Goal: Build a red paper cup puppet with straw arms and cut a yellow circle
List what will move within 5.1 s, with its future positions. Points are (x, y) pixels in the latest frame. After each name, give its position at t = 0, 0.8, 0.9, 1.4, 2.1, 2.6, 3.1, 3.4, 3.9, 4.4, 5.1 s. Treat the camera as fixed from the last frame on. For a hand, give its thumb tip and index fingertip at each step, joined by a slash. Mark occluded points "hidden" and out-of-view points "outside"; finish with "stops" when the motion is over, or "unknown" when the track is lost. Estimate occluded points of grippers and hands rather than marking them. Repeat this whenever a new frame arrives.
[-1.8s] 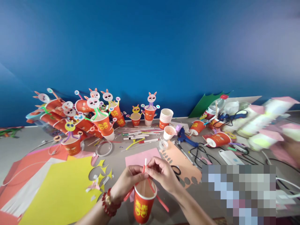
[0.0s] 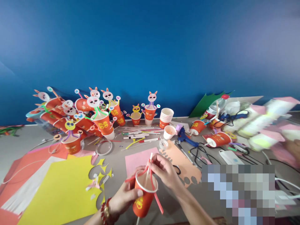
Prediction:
red paper cup with straw arms: (144, 195) (143, 194) (143, 195) (140, 187) (142, 187) (143, 192) (144, 192) (144, 194) (144, 195) (142, 191) (142, 190)
left hand: (142, 191)/(147, 167) (144, 197)/(149, 169) (144, 196)/(148, 169) (143, 192)/(144, 164) (145, 191)/(145, 165) (144, 191)/(147, 167) (139, 197)/(147, 169) (141, 197)/(147, 168) (141, 199)/(147, 169) (139, 193)/(144, 166) (141, 197)/(144, 166)
right hand: (149, 162)/(152, 167) (145, 169)/(152, 172) (145, 168)/(151, 172) (151, 179)/(154, 180) (145, 167)/(148, 166) (146, 160)/(149, 166) (146, 163)/(148, 166) (145, 168)/(149, 167) (144, 171)/(148, 172) (148, 165)/(147, 165) (144, 173)/(150, 176)

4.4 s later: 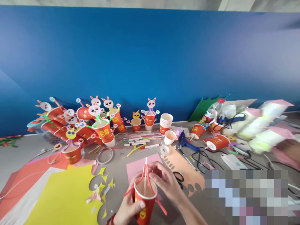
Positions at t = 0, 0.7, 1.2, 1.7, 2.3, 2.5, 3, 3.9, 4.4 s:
left hand: (142, 203)/(147, 174) (145, 208)/(146, 174) (147, 207)/(147, 174) (146, 207)/(146, 174) (126, 193)/(145, 177) (124, 184)/(145, 176) (150, 176)/(149, 177) (152, 175)/(153, 177) (151, 175)/(151, 179)
right hand: (150, 173)/(150, 173) (147, 182)/(153, 185) (146, 177)/(148, 176) (147, 169)/(149, 175) (147, 169)/(151, 176) (148, 169)/(151, 175) (147, 171)/(149, 176) (148, 170)/(151, 176) (167, 155)/(164, 150)

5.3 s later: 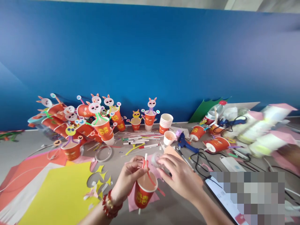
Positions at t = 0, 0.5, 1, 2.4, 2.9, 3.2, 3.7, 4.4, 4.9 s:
red paper cup with straw arms: (144, 190) (145, 188) (145, 189) (145, 194) (147, 195) (146, 195) (145, 195) (147, 199) (145, 197)
small clear tape roll: (156, 160) (154, 164) (154, 164) (161, 164) hidden hidden hidden hidden (156, 168)
left hand: (148, 167)/(151, 170) (147, 167)/(150, 169) (147, 167)/(149, 170) (149, 170)/(149, 173) (151, 170)/(152, 172) (150, 170)/(151, 173) (149, 171)/(151, 173) (152, 176)/(153, 180) (149, 171)/(150, 175)
right hand: (161, 166)/(158, 165) (158, 170)/(156, 169) (157, 171)/(155, 169) (159, 164)/(160, 170) (152, 165)/(151, 171) (151, 165)/(150, 170) (151, 164)/(151, 166) (153, 169)/(155, 172) (153, 172)/(152, 165)

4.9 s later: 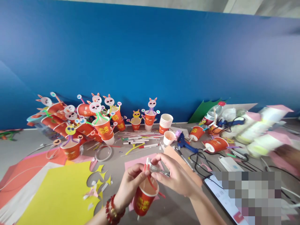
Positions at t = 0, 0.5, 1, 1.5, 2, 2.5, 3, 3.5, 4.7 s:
red paper cup with straw arms: (146, 196) (148, 200) (145, 196) (145, 197) (146, 203) (145, 201) (147, 202) (147, 203) (150, 204)
black-handled scissors: hidden hidden (172, 178) (177, 179) (185, 172) (180, 168) (176, 167) (175, 166) hidden
left hand: (149, 171)/(150, 174) (150, 171)/(152, 176) (145, 167)/(148, 172) (146, 167)/(148, 174) (148, 168)/(150, 173) (149, 168)/(151, 176) (151, 170)/(152, 178) (151, 170)/(152, 178) (152, 176)/(158, 175)
right hand: (154, 172)/(153, 164) (157, 171)/(155, 168) (172, 175)/(174, 175) (178, 178)/(180, 182) (190, 174)/(185, 169) (183, 169)/(186, 169) (178, 166)/(182, 167) (179, 164)/(182, 165) (162, 166)/(159, 166)

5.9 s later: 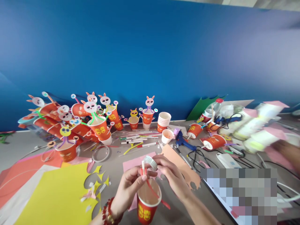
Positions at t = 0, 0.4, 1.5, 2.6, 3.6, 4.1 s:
small clear tape roll: (150, 164) (150, 163) (150, 160) (154, 162) (159, 149) (159, 149)
left hand: (147, 175)/(152, 176) (144, 174)/(148, 177) (143, 175)/(146, 179) (149, 177)/(152, 182) (147, 175)/(149, 180) (145, 175)/(148, 180)
right hand: (157, 165)/(150, 167) (155, 169)/(149, 167) (155, 164)/(150, 155) (161, 165)/(158, 154) (151, 170)/(148, 168) (155, 170)/(154, 169)

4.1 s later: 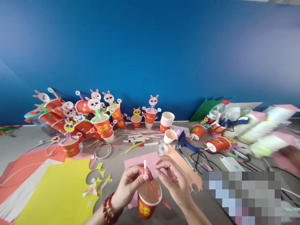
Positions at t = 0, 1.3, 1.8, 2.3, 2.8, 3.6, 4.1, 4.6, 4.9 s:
left hand: (148, 174)/(151, 180) (149, 176)/(151, 180) (150, 178)/(152, 182) (153, 180)/(155, 183) (146, 172)/(147, 175) (144, 172)/(147, 174) (147, 172)/(148, 174) (150, 173)/(149, 174) (153, 191)/(154, 170)
right hand: (157, 170)/(157, 169) (158, 178)/(151, 175) (154, 179)/(149, 178) (151, 173)/(152, 179) (152, 169)/(152, 174) (151, 170)/(151, 176) (148, 168)/(149, 171) (147, 168)/(150, 169) (149, 165)/(154, 168)

